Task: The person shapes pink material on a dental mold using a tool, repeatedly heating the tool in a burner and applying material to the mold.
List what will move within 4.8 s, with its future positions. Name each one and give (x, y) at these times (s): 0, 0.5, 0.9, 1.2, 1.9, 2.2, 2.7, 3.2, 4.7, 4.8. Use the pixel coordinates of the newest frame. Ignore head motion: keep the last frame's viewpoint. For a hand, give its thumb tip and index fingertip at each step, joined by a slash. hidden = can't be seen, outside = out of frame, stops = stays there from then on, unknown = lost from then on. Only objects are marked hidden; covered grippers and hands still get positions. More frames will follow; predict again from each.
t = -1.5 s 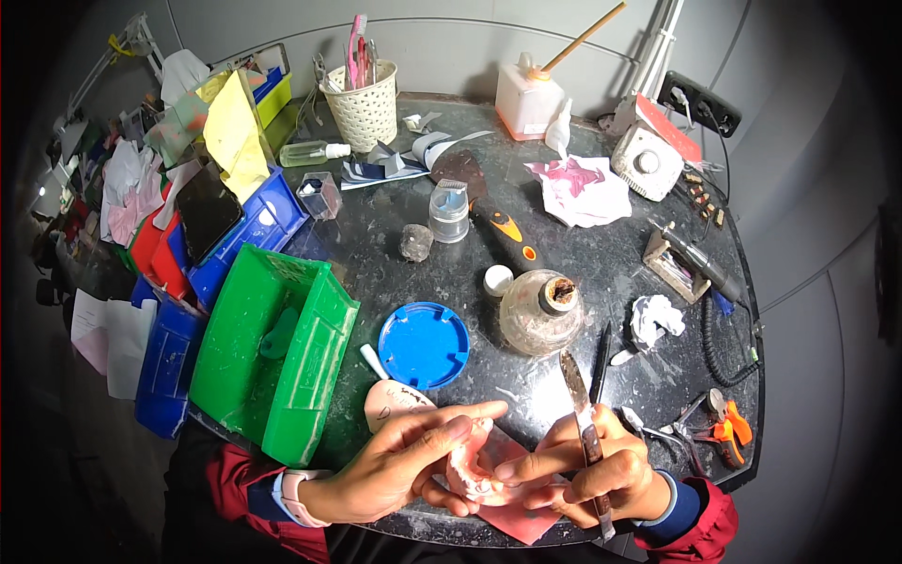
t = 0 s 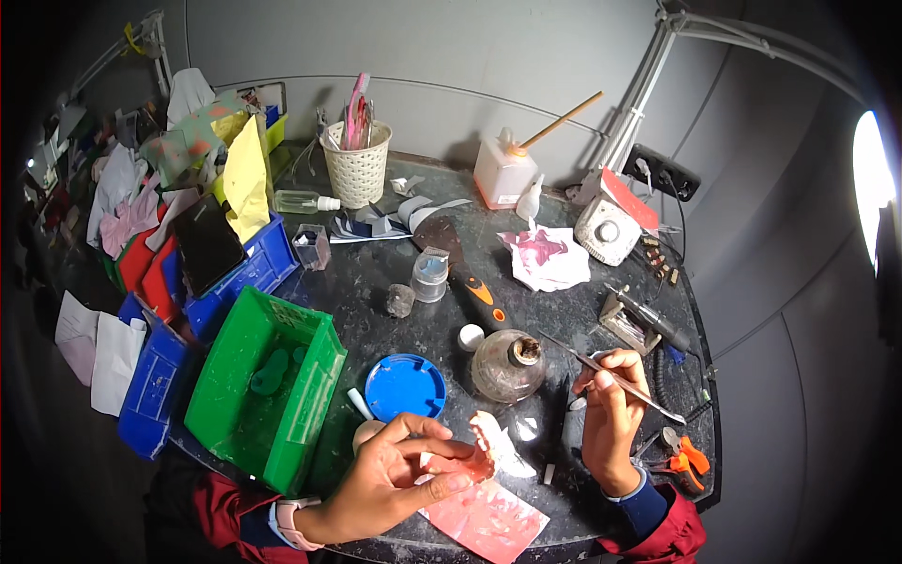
dental mold with pink wax and teeth: (472, 451) (469, 457) (464, 465) (451, 479) (450, 478) (456, 491) (450, 490) (452, 491) (403, 437) (398, 437)
metal wax knife with brown handle: (612, 376) (602, 379) (604, 380) (602, 384) (603, 389) (569, 413) (527, 445) (526, 448) (539, 463) (536, 458)
left hand: (456, 482)/(447, 439) (466, 489)/(465, 427) (470, 516)/(470, 431) (465, 523)/(463, 431) (473, 522)/(459, 437) (471, 527)/(451, 460) (475, 532)/(440, 469) (475, 534)/(435, 471) (431, 487)/(355, 379) (424, 487)/(352, 380)
right hand: (603, 375)/(607, 364) (600, 379)/(601, 370) (610, 384)/(607, 370) (599, 387)/(598, 373) (602, 389)/(601, 376) (553, 468)/(555, 452) (465, 507)/(520, 486) (467, 506)/(516, 491) (539, 495)/(525, 466) (535, 498)/(517, 463)

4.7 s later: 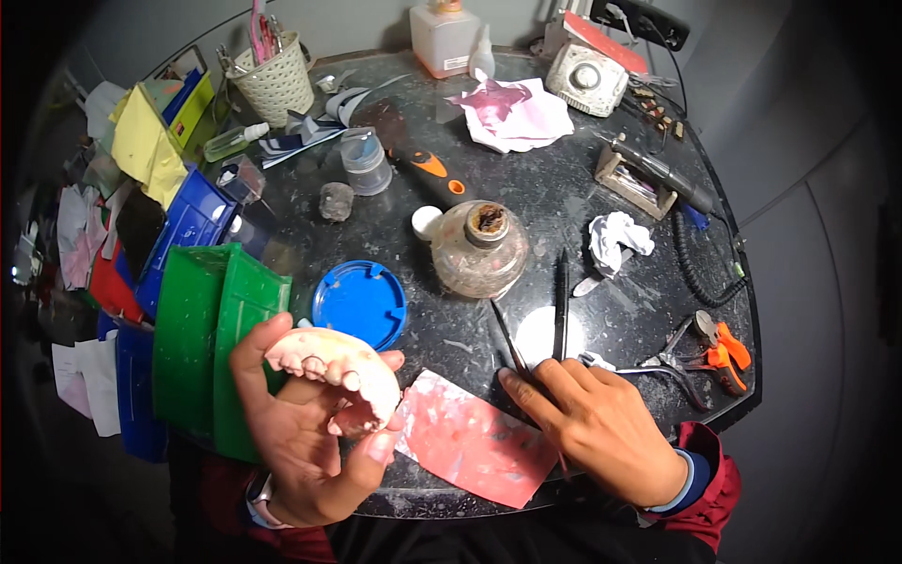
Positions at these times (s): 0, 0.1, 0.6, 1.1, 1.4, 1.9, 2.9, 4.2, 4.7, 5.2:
dental mold with pink wax and teeth: (338, 375) (332, 376) (368, 393) (388, 412) (414, 423) (416, 427) (415, 431) (421, 424) stops
metal wax knife with brown handle: (531, 384) (524, 379) (490, 358) stops
left hand: (380, 438)/(276, 312) (371, 439)/(273, 314) (407, 447)/(314, 326) (388, 446)/(363, 345) (417, 448)/(400, 378) (428, 448)/(409, 377) (423, 457)/(412, 373) (424, 449)/(417, 354) (430, 450)/(423, 363) (446, 469)/(417, 347)
right hand: (550, 417)/(528, 380) (544, 422)/(514, 380) (504, 450)/(470, 428) (498, 422)/(491, 415) (474, 427)/(457, 424) (468, 433)/(461, 424) (471, 437)/(455, 423) (474, 428)/(465, 412) (475, 437)/(461, 416) (479, 419)/(466, 403)

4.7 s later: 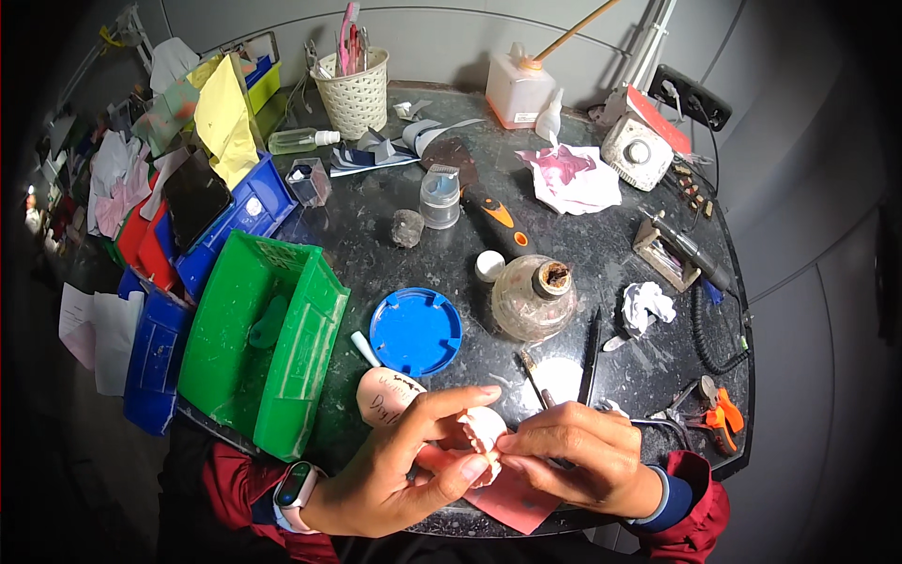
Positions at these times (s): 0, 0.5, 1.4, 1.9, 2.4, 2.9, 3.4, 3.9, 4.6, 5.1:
dental mold with pink wax and teeth: (475, 446) (469, 441) (467, 441) (483, 469) (470, 454) (451, 437) (459, 451) (457, 457) stops
metal wax knife with brown handle: (545, 398) (545, 398) (545, 398) (575, 439) (673, 271) (637, 292) (631, 291) stops
left hand: (480, 467)/(485, 390) (487, 486)/(484, 375) (487, 484)/(487, 368) (496, 510)/(526, 422) (494, 494)/(508, 405) (479, 487)/(464, 364) (481, 489)/(486, 377) (475, 487)/(495, 383) stops
right hand: (517, 460)/(513, 440) (520, 446)/(516, 430) (609, 460)/(585, 446) (593, 447)/(576, 448) (694, 275)/(680, 272) (650, 294)/(645, 282) (656, 295)/(650, 282) stops

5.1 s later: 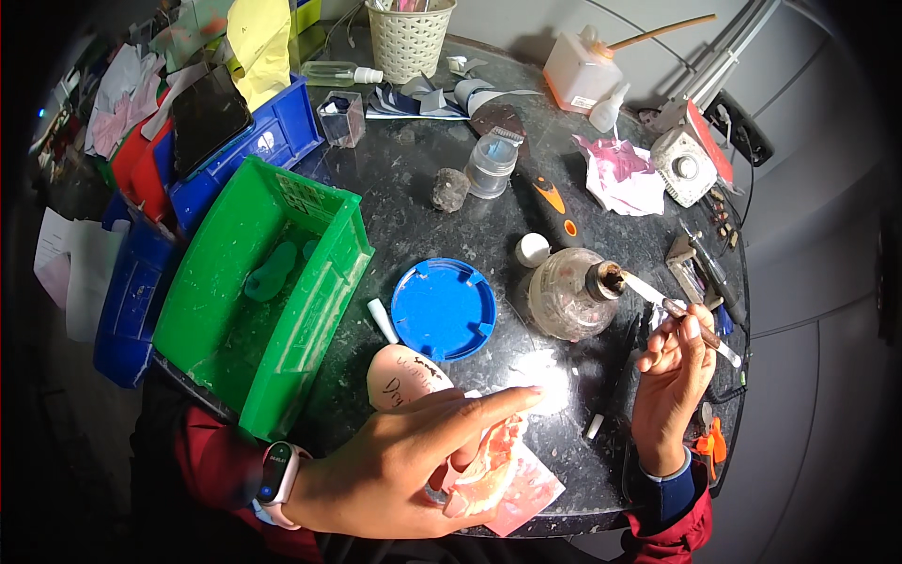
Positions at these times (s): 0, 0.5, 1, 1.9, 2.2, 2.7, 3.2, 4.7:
dental mold with pink wax and teeth: (482, 467) (479, 468) (481, 469) (476, 490) (474, 490) (473, 492) (475, 482) (484, 461)
left hand: (488, 489)/(536, 391) (482, 479)/(531, 388) (483, 480)/(531, 392) (477, 492)/(543, 422) (489, 490)/(548, 424) (499, 488)/(554, 444) (511, 476)/(568, 421) (495, 481)/(525, 372)

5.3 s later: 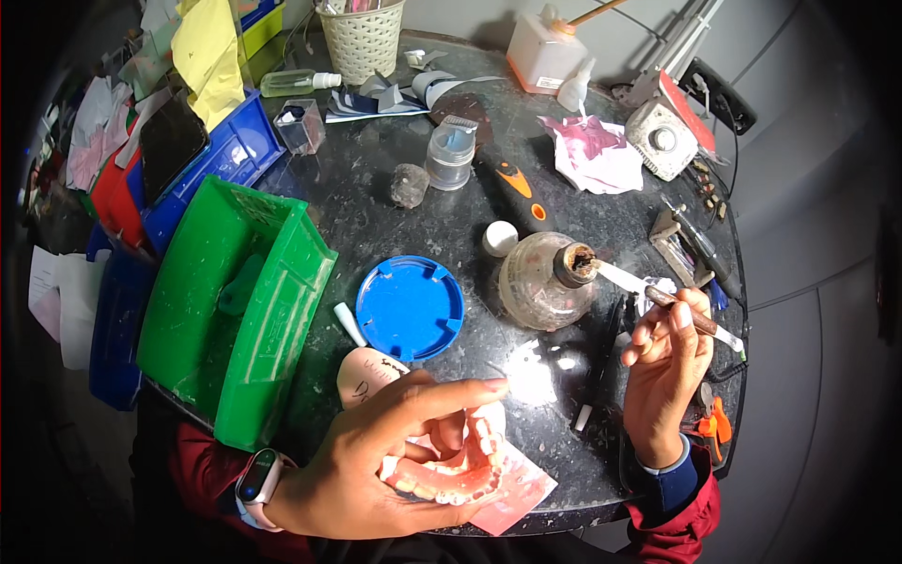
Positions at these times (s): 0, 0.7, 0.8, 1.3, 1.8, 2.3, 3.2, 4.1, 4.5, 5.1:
dental mold with pink wax and teeth: (455, 460) (463, 446) (465, 443) (466, 455) (473, 456) (473, 455) (461, 449) (473, 461) (475, 467) (490, 487)
metal wax knife with brown handle: (668, 303) (661, 298) (658, 297) (669, 300) (667, 300) (665, 300) (656, 493) (528, 547) (533, 546) (594, 556)
left hand: (482, 500)/(493, 388) (468, 502)/(482, 394) (468, 498)/(479, 397) (477, 496)/(472, 406) (477, 494)/(456, 405) (478, 500)/(459, 405) (472, 493)/(466, 387) (475, 500)/(478, 406) (480, 505)/(480, 420) (491, 535)/(496, 443)

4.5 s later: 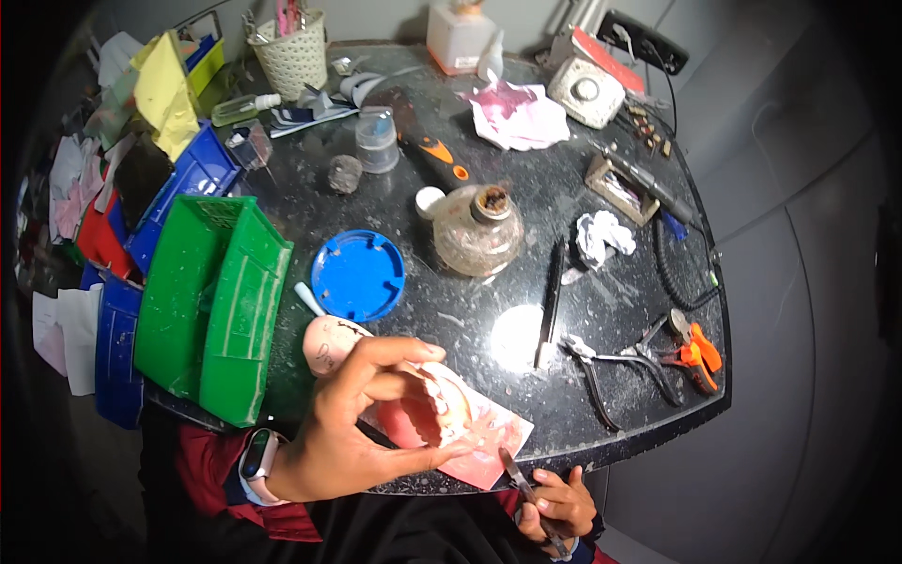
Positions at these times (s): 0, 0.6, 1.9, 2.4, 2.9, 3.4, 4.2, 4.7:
dental mold with pink wax and teeth: (434, 407) (448, 423) (450, 428) (450, 420) (449, 417) (469, 445) stops
metal wax knife with brown handle: (533, 501) (576, 490) (580, 485) (548, 499) (534, 501) (577, 506) (573, 499) (590, 496)
left hand: (453, 452)/(424, 355) (464, 478)/(441, 374) (470, 482)/(445, 375) (460, 477)/(441, 373) (453, 468)/(441, 371) (465, 493)/(471, 404) (465, 486)/(479, 402) (468, 487)/(482, 402)
right hand: (527, 503)/(546, 505) (570, 504)/(575, 492) (585, 490)/(593, 481) (540, 508)/(557, 496) (523, 503)/(534, 500) (573, 517)/(584, 507) (573, 501)/(572, 496) (590, 511)/(606, 492)

